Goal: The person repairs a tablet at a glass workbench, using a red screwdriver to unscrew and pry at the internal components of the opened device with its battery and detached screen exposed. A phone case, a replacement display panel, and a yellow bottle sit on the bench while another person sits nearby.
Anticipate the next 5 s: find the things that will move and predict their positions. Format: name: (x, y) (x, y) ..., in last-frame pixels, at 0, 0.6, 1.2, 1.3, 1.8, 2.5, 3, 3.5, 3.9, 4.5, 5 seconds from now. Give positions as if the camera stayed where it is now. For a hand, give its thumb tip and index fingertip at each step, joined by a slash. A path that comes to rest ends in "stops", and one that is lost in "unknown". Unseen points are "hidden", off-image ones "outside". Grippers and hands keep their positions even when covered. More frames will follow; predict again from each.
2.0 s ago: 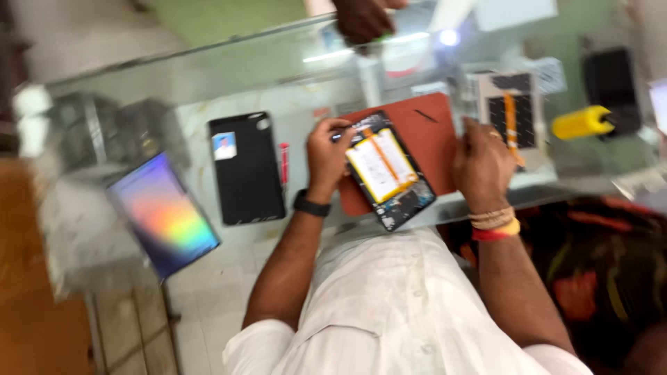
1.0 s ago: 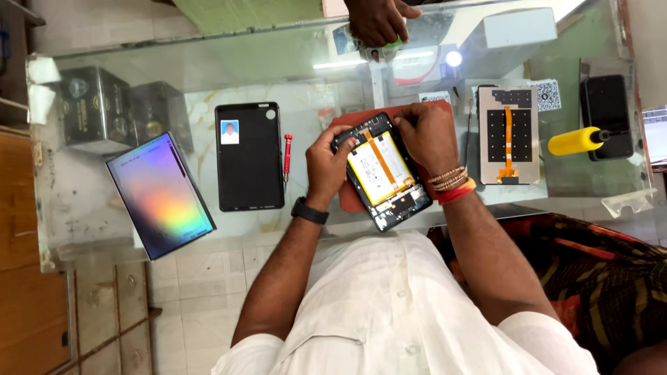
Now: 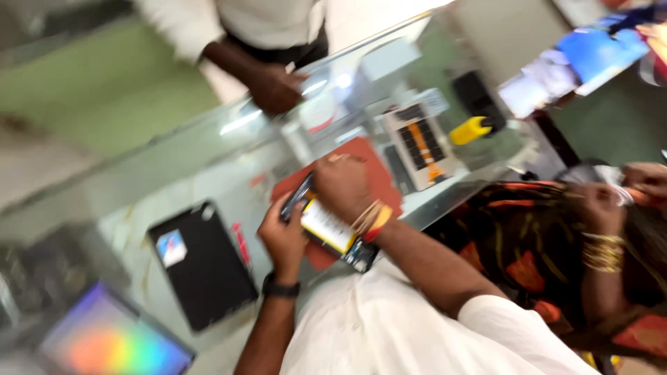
opened tablet with exposed battery: (328, 224) (334, 227) (341, 220) (342, 221) (342, 232) (352, 232) (351, 235) (338, 218) (343, 218) (351, 199) (351, 199)
red screwdriver: (241, 245) (241, 245) (241, 245) (241, 245) (241, 245) (242, 234) (237, 236) (216, 237) (232, 236) (324, 235) (354, 194)
left hand: (301, 205)/(294, 195) (304, 205)/(299, 197) (305, 200)/(299, 194) (304, 200)/(301, 194) (313, 225)/(302, 212) (255, 238)/(237, 245) (247, 241)/(234, 249) (237, 244)/(226, 254) (249, 236)/(240, 246) (325, 242)/(319, 233) (309, 235)/(300, 228)
right hand: (321, 182)/(326, 175) (327, 189)/(330, 179) (400, 170)/(401, 170) (399, 174)/(398, 172) (337, 200)/(335, 201) (364, 263)/(375, 213) (365, 274)/(366, 212) (367, 250)/(353, 197) (366, 250)/(375, 197) (342, 265)/(339, 244) (341, 206)/(345, 196)

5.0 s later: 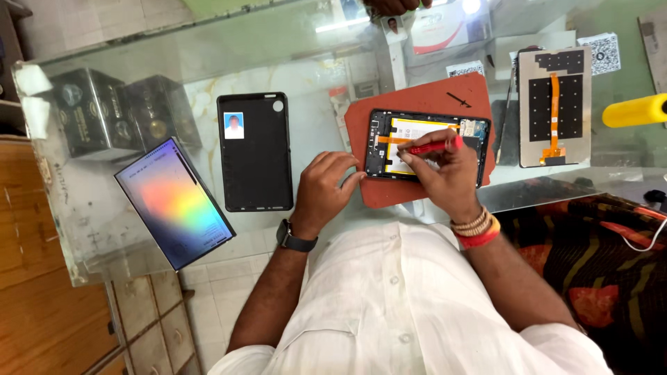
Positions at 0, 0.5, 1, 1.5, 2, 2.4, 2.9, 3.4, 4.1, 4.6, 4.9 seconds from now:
opened tablet with exposed battery: (427, 148) (422, 137) stops
red screwdriver: (429, 148) (406, 132) (398, 131) (393, 131) (394, 128) (397, 128) (399, 125) stops
left hand: (360, 173)/(354, 163) (363, 152)/(353, 118) (364, 135)/(353, 102) stops
right hand: (407, 156)/(417, 146) (381, 130)/(384, 118) (374, 122)/(381, 114) (371, 120)/(379, 114) (371, 115)/(377, 109) (372, 119)/(379, 114) (373, 115)/(379, 110) (374, 113)/(381, 107) (373, 114)/(381, 105) (376, 115)/(383, 109) (372, 111)/(380, 104)

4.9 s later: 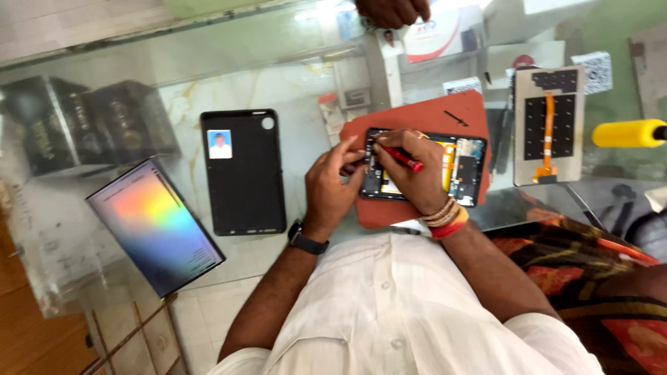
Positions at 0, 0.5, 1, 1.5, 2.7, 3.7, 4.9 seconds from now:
opened tablet with exposed battery: (424, 168) (423, 167) (424, 168) (424, 168) (424, 167) (427, 173) (418, 187)
red screwdriver: (401, 158) (401, 160) (401, 159) (403, 159) (399, 159) (537, 176) (455, 192)
left hand: (363, 167)/(354, 137) (364, 167)/(353, 137) (365, 167)/(354, 138) (365, 167)/(354, 138) (363, 167)/(354, 139) (386, 168)/(380, 140) (414, 229)/(404, 168)
right hand: (375, 148)/(383, 142) (377, 150)/(384, 146) (376, 147)/(385, 144) (376, 149)/(386, 145) (375, 147)/(384, 144) (515, 158)/(525, 154) (442, 178)/(450, 171)

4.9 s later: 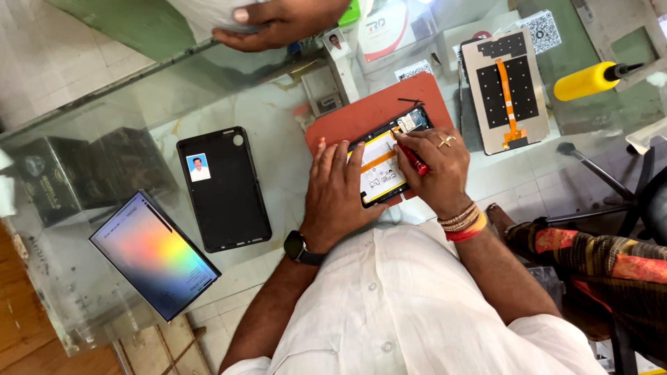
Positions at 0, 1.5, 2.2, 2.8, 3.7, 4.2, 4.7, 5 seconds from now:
red screwdriver: (413, 158) (385, 173) (407, 159) (427, 143) (429, 149) stops
right hand: (399, 147)/(402, 138) (369, 160)/(373, 153) (400, 141)/(405, 139) (420, 124)/(428, 120) stops

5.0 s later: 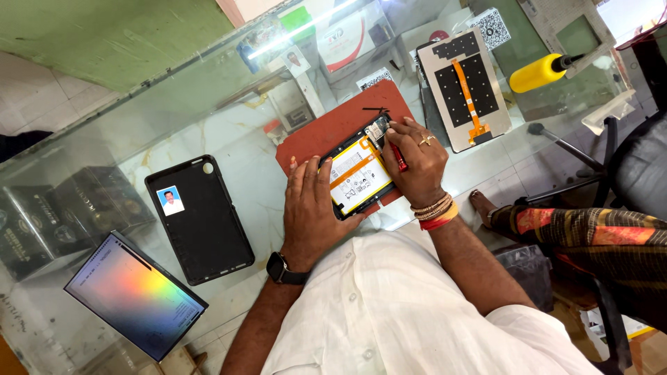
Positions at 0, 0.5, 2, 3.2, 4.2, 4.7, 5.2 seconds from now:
red screwdriver: (398, 156) (397, 156) (398, 154) (398, 155) (399, 155) (412, 103) (375, 136)
right hand: (386, 138)/(390, 132) (385, 139)/(389, 133) (386, 138)/(391, 132) (386, 140)/(390, 132) (387, 138)/(391, 133) (410, 106)/(407, 103) (384, 126)/(379, 119)

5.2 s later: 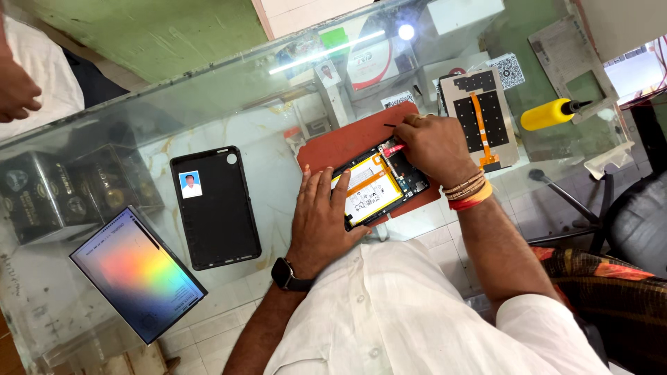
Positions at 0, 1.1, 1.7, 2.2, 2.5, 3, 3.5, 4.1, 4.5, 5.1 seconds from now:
opened tablet with exposed battery: (369, 184) (368, 184) (356, 182) (356, 190) (356, 196) (353, 211) (347, 218) (353, 207) stops
red screwdriver: (394, 150) (407, 155) (419, 128) (421, 131) (421, 139) (395, 167) (343, 170) stops
left hand: (368, 233)/(345, 172) (387, 218)/(381, 155) (383, 209)/(360, 149) (377, 201)/(350, 147) (371, 200)/(341, 154) (336, 184)/(331, 182) (326, 204)/(308, 203) (319, 159)/(319, 148) (332, 153)/(334, 142) (334, 151)/(336, 138)
right hand: (403, 142)/(399, 135) (406, 140)/(416, 134) (422, 131)/(417, 120) (415, 133)/(420, 126) (418, 142)/(421, 135) (382, 165)/(393, 160) (341, 173)/(338, 166) (346, 163)/(349, 156) (348, 158)/(345, 147) (347, 155)/(347, 145)

